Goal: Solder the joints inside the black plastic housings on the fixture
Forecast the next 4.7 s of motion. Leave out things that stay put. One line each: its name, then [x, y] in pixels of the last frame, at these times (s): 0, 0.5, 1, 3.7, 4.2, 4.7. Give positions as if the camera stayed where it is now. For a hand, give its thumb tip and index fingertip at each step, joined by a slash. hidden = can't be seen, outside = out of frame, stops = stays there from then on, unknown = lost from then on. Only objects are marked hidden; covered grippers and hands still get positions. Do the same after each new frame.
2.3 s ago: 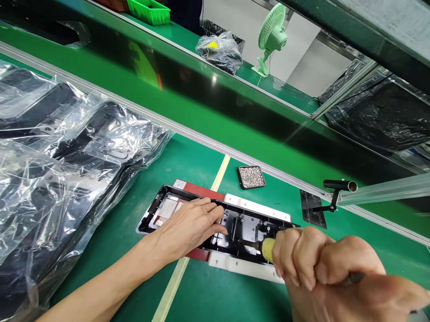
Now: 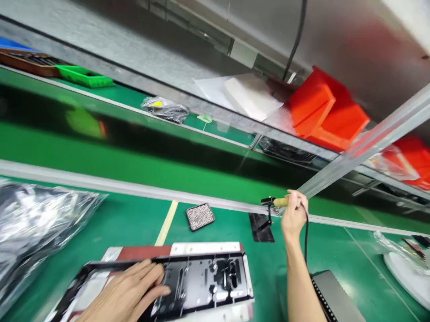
black plastic housing: [165, 288] [169, 287] [174, 289] hidden hidden [225, 163]
clear plastic bag: outside outside outside [223, 163] [222, 167] [222, 167]
right hand: [298, 194]/[292, 195] [239, 262]/[239, 259] [235, 283]/[234, 277] unknown

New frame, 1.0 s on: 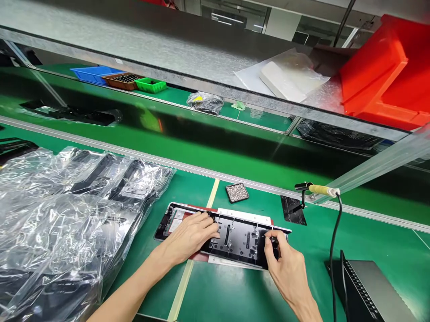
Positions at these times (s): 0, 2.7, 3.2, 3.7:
black plastic housing: [222, 236] hidden hidden [258, 150]
clear plastic bag: [67, 234] [256, 149] stops
left hand: [217, 235]/[210, 237] [252, 171]/[255, 160] [177, 190]/[179, 182] [135, 240]/[129, 219]

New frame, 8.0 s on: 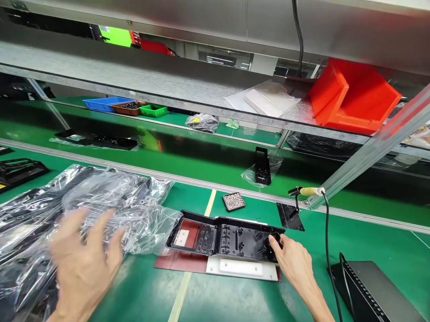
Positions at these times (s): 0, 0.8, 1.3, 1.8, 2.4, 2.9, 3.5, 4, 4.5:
yellow-handled soldering iron: [308, 191] [308, 191] [308, 191] [308, 191] [309, 191] [348, 200] [310, 221] [276, 227] [270, 230]
black plastic housing: [225, 240] [217, 242] [217, 243] [213, 242] stops
left hand: [140, 233]/[141, 211] [224, 200]/[222, 201] [242, 201]/[238, 201] [240, 200]/[238, 204] [249, 245]/[249, 251] [250, 248]/[251, 252] [239, 253]/[250, 250] [219, 246]/[227, 239] [217, 246]/[225, 239]
right hand: [273, 236]/[279, 250] [266, 238]/[269, 249] [259, 238]/[261, 252] [286, 221]/[282, 220] [304, 186]/[316, 184] [351, 193]/[355, 187] [325, 204]/[312, 215] [279, 209]/[273, 224] [268, 213]/[267, 229]

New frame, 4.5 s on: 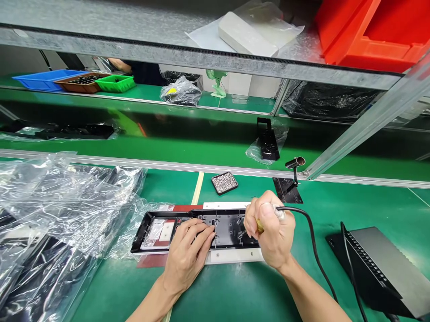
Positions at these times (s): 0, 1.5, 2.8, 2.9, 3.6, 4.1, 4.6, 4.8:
left hand: [207, 236]/[215, 229] [228, 183]/[224, 185] [228, 198]/[231, 205] [229, 199]/[231, 205] [234, 210]/[235, 212] [240, 215]/[241, 222] [238, 217]/[242, 222] [236, 218]/[243, 221]
right hand: [260, 201]/[260, 220] [258, 204]/[259, 223] [265, 201]/[264, 220] [265, 200]/[264, 220] [266, 201]/[265, 221] stops

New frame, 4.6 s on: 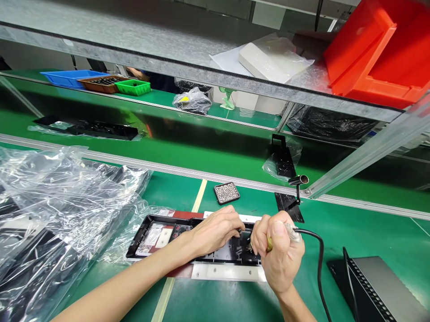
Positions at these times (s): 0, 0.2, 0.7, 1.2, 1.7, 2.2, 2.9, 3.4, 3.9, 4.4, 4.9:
left hand: [239, 230]/[243, 236] [238, 231]/[243, 235] [224, 191]/[225, 196] [227, 192]/[225, 196] [218, 229]/[219, 234] [214, 247]/[219, 249] [208, 253]/[218, 248] [214, 245]/[214, 251] [215, 240]/[213, 247] [220, 190]/[220, 195] [223, 190]/[223, 195]

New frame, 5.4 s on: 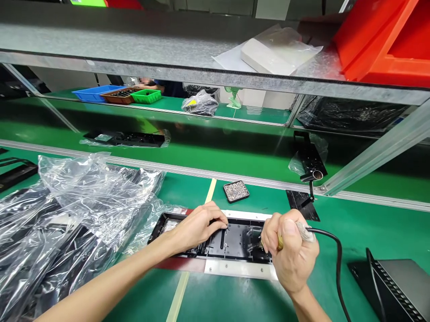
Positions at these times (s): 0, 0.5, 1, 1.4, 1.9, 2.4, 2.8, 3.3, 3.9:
yellow-handled soldering iron: [281, 241] [281, 241] [281, 241] [280, 240] [273, 236] [280, 232] [280, 229] stops
left hand: [227, 223]/[228, 228] [230, 229]/[230, 232] [222, 234]/[231, 231] [218, 232]/[227, 228] [218, 235]/[227, 232] [218, 237]/[227, 232] [218, 236]/[227, 231] [217, 238]/[226, 231] [215, 245]/[226, 238]
right hand: [285, 218]/[282, 238] [286, 219]/[283, 240] [285, 219]/[282, 238] [281, 216]/[279, 236] [277, 215]/[264, 233] [279, 209]/[275, 230] [284, 204]/[277, 229] stops

